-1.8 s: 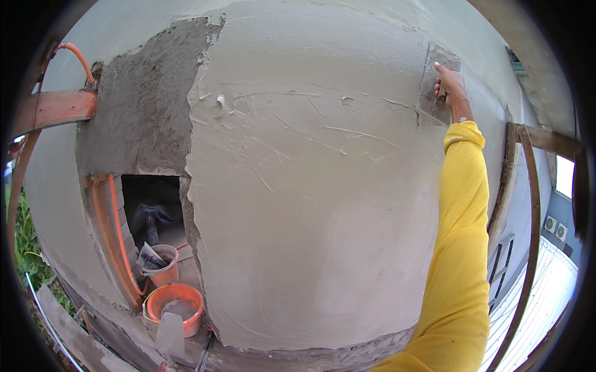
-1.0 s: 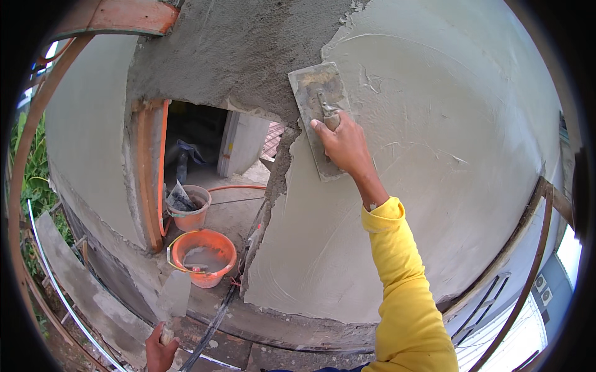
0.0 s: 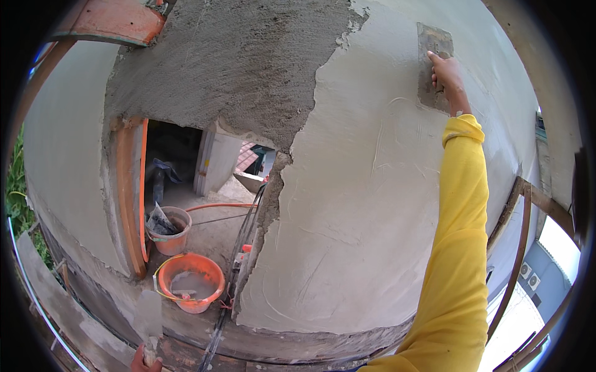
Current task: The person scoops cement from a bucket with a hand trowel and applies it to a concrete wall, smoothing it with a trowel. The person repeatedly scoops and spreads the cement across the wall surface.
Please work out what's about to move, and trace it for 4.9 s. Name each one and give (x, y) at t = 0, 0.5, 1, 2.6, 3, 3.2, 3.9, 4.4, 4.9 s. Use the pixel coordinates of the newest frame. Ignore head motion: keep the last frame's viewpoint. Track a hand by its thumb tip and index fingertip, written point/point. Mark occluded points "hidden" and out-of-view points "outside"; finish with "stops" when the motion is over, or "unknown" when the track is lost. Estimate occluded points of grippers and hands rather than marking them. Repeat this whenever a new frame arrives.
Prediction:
rectangular steel finishing trowel: (435, 68) (403, 130) (381, 114) (290, 247) (356, 152) (422, 136) (377, 213) (321, 252) (461, 227)
round-tipped hand trowel with wooden handle: (148, 322) (152, 307) (174, 299) (152, 332) (164, 324) (177, 324) (184, 328) (168, 338) (196, 330)
left hand: (159, 362)/(148, 355) (159, 350)/(141, 336) (175, 344)/(157, 325) outside/(150, 356) (170, 364)/(158, 347) (180, 365)/(169, 348) (194, 369)/(182, 352) outside/(158, 361) (204, 370)/(188, 356)
right hand: (427, 54)/(432, 72) (408, 126)/(411, 138) (368, 117)/(382, 119) (310, 254)/(311, 238) (354, 172)/(366, 159) (419, 140)/(423, 143) (382, 232)/(385, 220) (319, 274)/(325, 261) (453, 224)/(451, 229)

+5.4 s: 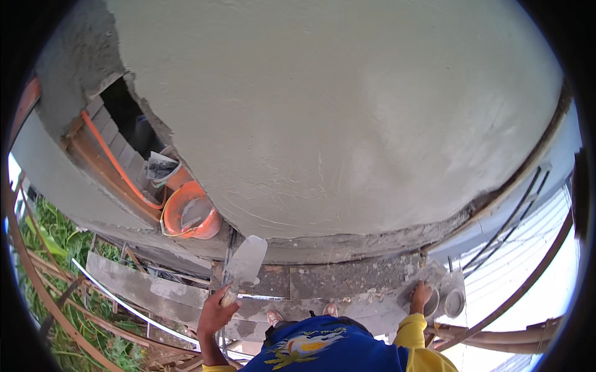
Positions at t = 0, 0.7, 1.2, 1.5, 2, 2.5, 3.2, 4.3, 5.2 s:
rectangular steel finishing trowel: (424, 283) (399, 371) (412, 364) (409, 364) (405, 362) (404, 361) (446, 325) (406, 123) (110, 40)
round-tipped hand trowel with wooden handle: (243, 265) (378, 268) (426, 291) (423, 298) (419, 307) (420, 301) (450, 290) (219, 135) (129, 209)
left hand: (239, 303)/(232, 285) (358, 285)/(355, 278) (419, 294)/(416, 288) (416, 300)/(413, 299) (415, 312)/(412, 312) (416, 308)/(411, 307) (431, 297)/(432, 290) (205, 201)/(183, 180) (121, 229)/(109, 217)
right hand: (422, 281)/(422, 284) (400, 365)/(400, 371) (411, 361)/(409, 366) (407, 361)/(405, 366) (403, 359)/(400, 365) (402, 358)/(399, 364) (436, 327)/(439, 331) (398, 160)/(403, 136) (133, 87)/(114, 38)

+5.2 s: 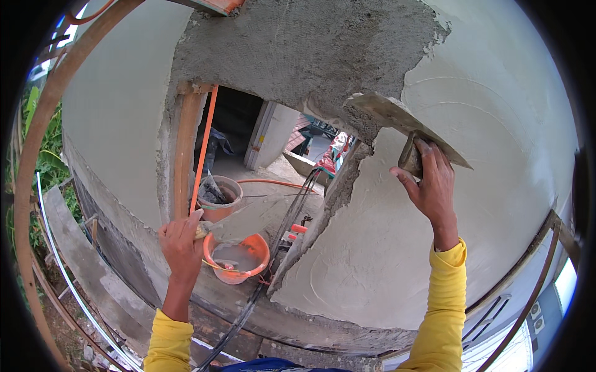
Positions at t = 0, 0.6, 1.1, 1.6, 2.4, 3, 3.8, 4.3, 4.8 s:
rectangular steel finishing trowel: (411, 133) (415, 50) (452, 67) (391, 76) (384, 86) (429, 166) (452, 17) (495, 91) (428, 18)
round-tipped hand trowel with wooden handle: (235, 224) (185, 237) (160, 253) (161, 258) (164, 253) (170, 261) (148, 272) (151, 268) (150, 264)
left hand: (199, 232)/(201, 212) (164, 261)/(157, 244) (150, 280)/(138, 265) (153, 283)/(141, 271) (155, 279)/(144, 267) (164, 288)/(152, 278) (146, 297)/(134, 286) (149, 294)/(137, 283) (155, 292)/(140, 283)
right hand: (392, 173)/(418, 142) (420, 46)/(426, 61) (462, 67)/(459, 79) (390, 86)/(406, 84) (396, 78)/(405, 102) (433, 195)/(437, 164) outside/(451, 16) (496, 87)/(493, 97) (428, 17)/(443, 26)

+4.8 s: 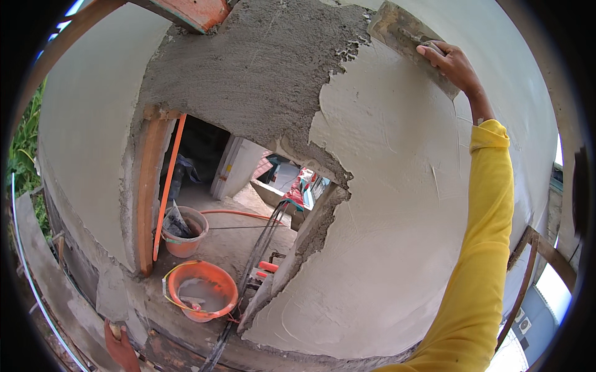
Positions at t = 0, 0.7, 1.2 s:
rectangular steel finishing trowel: (416, 49) (464, 94) (434, 78)
round-tipped hand trowel with wooden handle: (112, 299) (96, 294) (96, 294)
left hand: (120, 330)/(104, 319) (106, 326)/(89, 314) (108, 326)/(91, 316)
right hand: (418, 49)/(429, 58) (471, 78)/(462, 92) (436, 55)/(433, 81)

